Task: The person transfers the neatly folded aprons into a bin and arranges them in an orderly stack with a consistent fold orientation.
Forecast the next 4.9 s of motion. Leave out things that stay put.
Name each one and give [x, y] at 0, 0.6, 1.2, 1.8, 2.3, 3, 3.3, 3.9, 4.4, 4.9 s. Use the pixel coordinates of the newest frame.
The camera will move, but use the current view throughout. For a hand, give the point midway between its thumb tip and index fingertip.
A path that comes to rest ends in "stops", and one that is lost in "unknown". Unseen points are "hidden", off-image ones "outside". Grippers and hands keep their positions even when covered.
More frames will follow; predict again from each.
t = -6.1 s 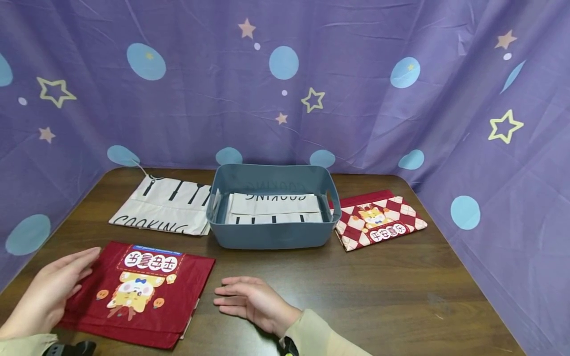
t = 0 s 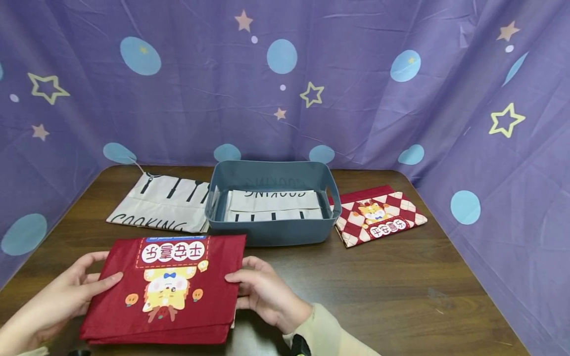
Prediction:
folded red apron with cartoon print: [167, 288] [174, 278] [185, 268] [197, 261] [210, 256] [225, 244] [233, 238] [242, 227] [250, 219] [255, 213]
left hand: [112, 267] [117, 256] [123, 247] [128, 237] [139, 234] [153, 225] [161, 221] [166, 212] [173, 208] [184, 200]
right hand: [222, 271] [235, 260] [250, 246] [263, 236] [272, 227] [286, 216] [292, 211] [302, 205] [309, 203] [313, 198]

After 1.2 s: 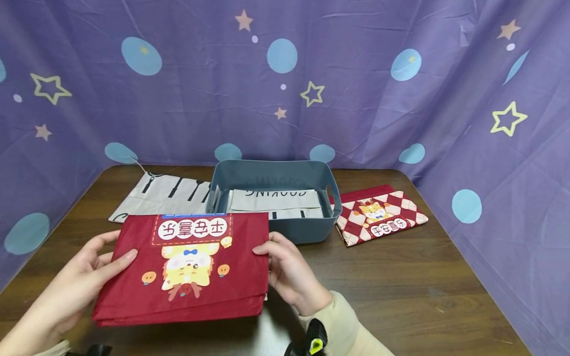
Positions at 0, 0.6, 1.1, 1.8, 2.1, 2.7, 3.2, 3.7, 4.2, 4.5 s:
folded red apron with cartoon print: [186, 267] [198, 260] [210, 255] [226, 243] [233, 236] [242, 226] [250, 219] [255, 212] [258, 207] [263, 201]
left hand: [125, 246] [130, 236] [140, 232] [154, 224] [162, 220] [167, 211] [174, 207] [185, 199] [192, 190] [197, 185]
right hand: [251, 245] [264, 235] [272, 226] [286, 215] [292, 210] [302, 204] [310, 202] [314, 197] [315, 191] [316, 186]

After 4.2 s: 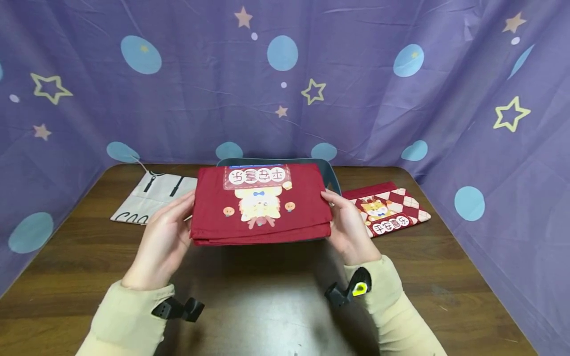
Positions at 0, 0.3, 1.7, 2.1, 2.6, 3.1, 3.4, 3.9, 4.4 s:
folded red apron with cartoon print: [260, 205] [264, 199] [273, 183] [272, 185] [270, 188] [272, 190] [271, 205] stops
left hand: [194, 188] [199, 183] [208, 159] [201, 161] [198, 163] [200, 162] [196, 161] [200, 165] [214, 171]
right hand: [317, 189] [318, 184] [318, 166] [321, 166] [326, 166] [327, 168] [329, 168] [333, 169] [339, 173]

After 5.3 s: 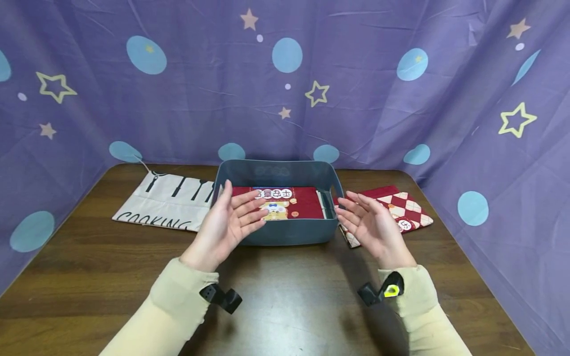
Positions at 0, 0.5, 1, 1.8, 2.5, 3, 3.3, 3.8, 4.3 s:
left hand: [239, 188] [246, 197] [260, 209] [283, 228] [295, 235] [302, 235] [304, 238] [305, 241] [312, 241]
right hand: [345, 193] [348, 202] [354, 209] [373, 218] [388, 218] [395, 217] [400, 215] [406, 212] [410, 210]

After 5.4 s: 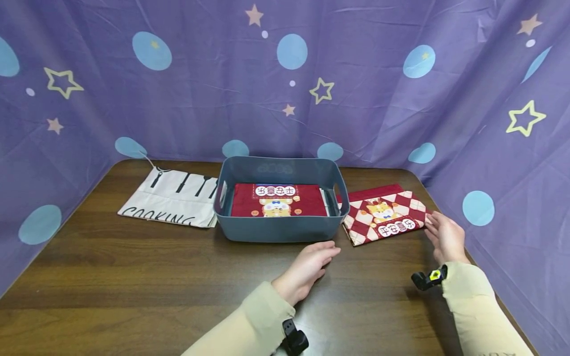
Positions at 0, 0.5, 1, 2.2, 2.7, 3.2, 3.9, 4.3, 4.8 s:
folded red and cream diamond-pattern apron: [386, 214] [386, 214] [385, 213] [384, 213] [384, 213] [384, 214] [386, 221] [387, 228] [390, 237]
left hand: [332, 247] [334, 248] [338, 244] [353, 242] [355, 244] [355, 244] [354, 248] [348, 251] [345, 256]
right hand: [425, 212] [428, 216] [430, 216] [426, 218] [426, 218] [424, 217] [426, 221] [430, 228] [433, 237]

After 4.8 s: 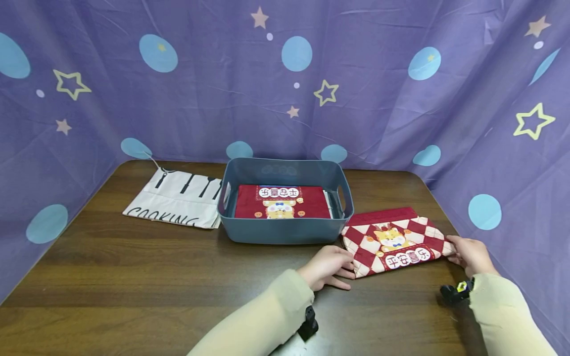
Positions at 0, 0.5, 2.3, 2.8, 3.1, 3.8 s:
folded red and cream diamond-pattern apron: [395, 240] [394, 242] [397, 253] [399, 255] [402, 256] [411, 258]
left hand: [349, 259] [345, 257] [355, 265] [354, 263] [355, 262] [367, 262]
right hand: [439, 241] [437, 243] [428, 244] unknown

